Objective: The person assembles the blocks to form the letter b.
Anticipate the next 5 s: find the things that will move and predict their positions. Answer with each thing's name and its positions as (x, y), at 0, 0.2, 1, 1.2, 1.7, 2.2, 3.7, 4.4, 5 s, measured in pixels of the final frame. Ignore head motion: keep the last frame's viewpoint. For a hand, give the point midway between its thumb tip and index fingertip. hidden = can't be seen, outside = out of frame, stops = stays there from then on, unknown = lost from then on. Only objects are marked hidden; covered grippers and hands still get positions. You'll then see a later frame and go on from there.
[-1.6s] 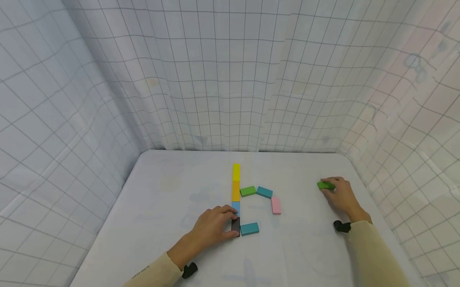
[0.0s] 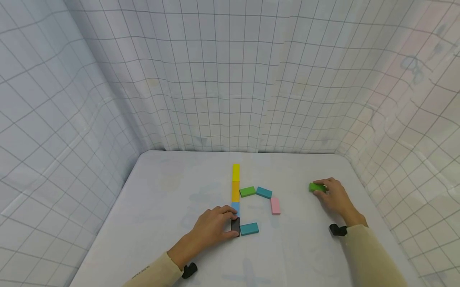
green block: (317, 187) (314, 188) (304, 190) (301, 191) (296, 194) (290, 199) (270, 218) (268, 222) (267, 222)
right hand: (306, 188) (304, 188) (294, 190) (291, 192) (286, 195) (280, 201) (260, 221) (257, 224) (255, 225)

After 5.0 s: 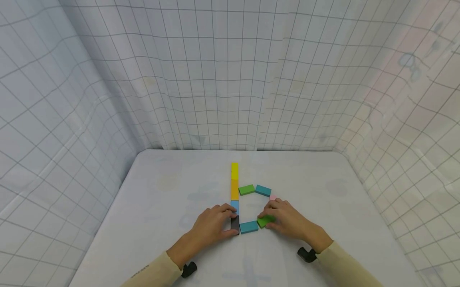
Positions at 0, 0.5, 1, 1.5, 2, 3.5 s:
right hand: (255, 223) (255, 218) (262, 203) (264, 203) (264, 203) (262, 200)

